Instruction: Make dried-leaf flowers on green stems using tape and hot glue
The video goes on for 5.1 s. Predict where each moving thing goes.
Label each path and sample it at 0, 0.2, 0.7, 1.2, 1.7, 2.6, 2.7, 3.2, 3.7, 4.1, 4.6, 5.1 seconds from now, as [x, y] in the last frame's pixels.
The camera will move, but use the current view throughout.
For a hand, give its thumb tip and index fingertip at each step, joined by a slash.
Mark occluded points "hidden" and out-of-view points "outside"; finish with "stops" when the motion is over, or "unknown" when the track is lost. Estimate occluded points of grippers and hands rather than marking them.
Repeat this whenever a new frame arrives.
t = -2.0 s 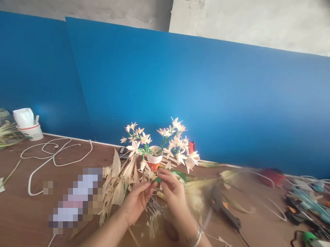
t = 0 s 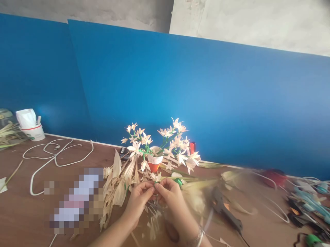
green tape strip: [155, 185] [155, 185] [154, 185] [154, 185] [153, 182] [154, 184] [154, 184] [171, 182] [169, 181] [169, 181] [167, 180] [165, 180]
right hand: [155, 183]/[161, 189] [155, 183]/[160, 190] [155, 183]/[160, 190] [155, 184]/[161, 189] [159, 184]/[156, 185] [158, 185]/[157, 190] [159, 184]/[158, 190] [159, 187]/[157, 191] [158, 189]/[153, 186] [156, 189]/[154, 183] [157, 188]/[158, 195] [155, 186]/[156, 195]

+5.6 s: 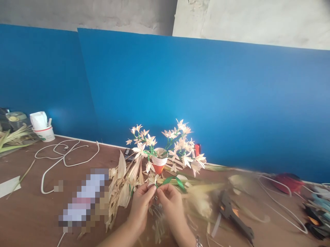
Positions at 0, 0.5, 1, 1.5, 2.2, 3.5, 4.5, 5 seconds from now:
small dried-leaf flower on stem: [153, 180] [153, 181] [153, 181] [155, 179] [154, 180] [156, 180] [161, 190] [164, 190]
green tape strip: [167, 181] [164, 182] [166, 181] [167, 181] [166, 182] [160, 188] [161, 194] [163, 194]
left hand: [157, 186]/[154, 194] [158, 188]/[157, 193] [156, 186]/[155, 193] [157, 185]/[157, 190] [159, 185]/[157, 188] [159, 185]/[155, 190] [160, 195]/[159, 195] [163, 192]/[161, 192]
right hand: [157, 188]/[158, 194] [160, 191]/[157, 197] [159, 189]/[157, 194] [158, 188]/[158, 194] [160, 191]/[157, 191] [163, 186]/[161, 185] [167, 194]/[160, 193] [168, 191]/[164, 192]

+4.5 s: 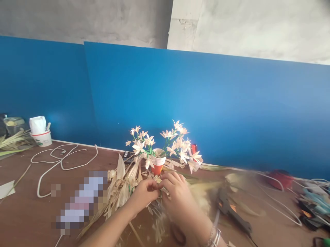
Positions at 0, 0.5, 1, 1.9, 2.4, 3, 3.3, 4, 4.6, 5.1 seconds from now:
small dried-leaf flower on stem: [160, 188] [163, 188] [164, 196] [163, 190] [164, 189] [162, 189] [163, 196] [161, 190] [162, 189] [162, 195]
left hand: [159, 192]/[158, 193] [163, 189]/[160, 189] [161, 195]/[165, 192] [162, 187]/[160, 188] [161, 186]/[160, 185] [162, 189]/[160, 189] [164, 193]/[163, 194] [159, 185]/[158, 184] [163, 187]/[161, 187] [165, 193]/[162, 195]

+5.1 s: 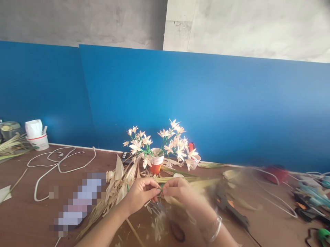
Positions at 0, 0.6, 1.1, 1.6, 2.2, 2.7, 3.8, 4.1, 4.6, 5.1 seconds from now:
small dried-leaf flower on stem: [160, 193] [161, 187] [161, 186] [158, 185] [159, 190] [160, 188] [160, 189] [159, 191] [160, 188] [159, 188]
left hand: [163, 191]/[160, 192] [160, 181]/[157, 186] [161, 181]/[158, 185] [157, 183]/[157, 185] [159, 187]/[159, 189] [160, 180]/[156, 186] [162, 190]/[159, 187] [162, 190]/[159, 190] [160, 182]/[157, 186] [160, 184]/[158, 186]
right hand: [163, 193]/[164, 196] [164, 187]/[158, 185] [164, 182]/[161, 187] [162, 183]/[158, 185] [161, 189]/[160, 191] [162, 184]/[159, 185] [164, 192]/[160, 197] [161, 192]/[160, 197] [163, 184]/[159, 187] [161, 184]/[159, 189]

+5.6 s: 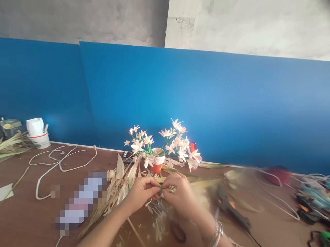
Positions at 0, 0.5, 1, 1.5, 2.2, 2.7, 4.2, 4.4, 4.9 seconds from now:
small dried-leaf flower on stem: [161, 190] [164, 198] [161, 189] [161, 188] [160, 187] [160, 194] [161, 188] [161, 187] [161, 193]
left hand: [164, 188]/[160, 189] [164, 194]/[162, 197] [161, 184]/[157, 188] [162, 186]/[158, 186] [160, 184]/[160, 185] [163, 189]/[159, 193] [161, 185]/[159, 189] [160, 184]/[157, 188] [161, 186]/[158, 191]
right hand: [166, 190]/[162, 193] [166, 197]/[165, 200] [166, 190]/[160, 187] [163, 185]/[162, 189] [162, 187]/[161, 190] [161, 195]/[161, 197] [162, 190]/[162, 193] [164, 187]/[160, 190] [161, 192]/[161, 195]

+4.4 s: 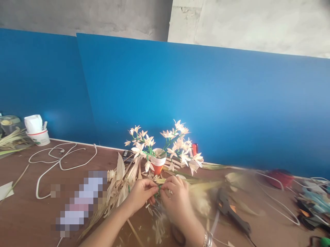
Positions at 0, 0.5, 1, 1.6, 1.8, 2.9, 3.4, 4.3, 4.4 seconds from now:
left hand: [161, 188]/[158, 191] [161, 190]/[158, 194] [161, 186]/[159, 191] [162, 187]/[161, 187] [162, 188]/[162, 186] [162, 187]/[157, 192] [157, 186]/[161, 185] [157, 184]/[157, 184] [157, 184]/[158, 184]
right hand: [164, 190]/[161, 193] [161, 195]/[161, 198] [163, 190]/[162, 193] [164, 187]/[162, 191] [164, 187]/[162, 191] [165, 192]/[163, 193] [165, 187]/[163, 193] [164, 191]/[158, 183] [163, 192]/[158, 182]

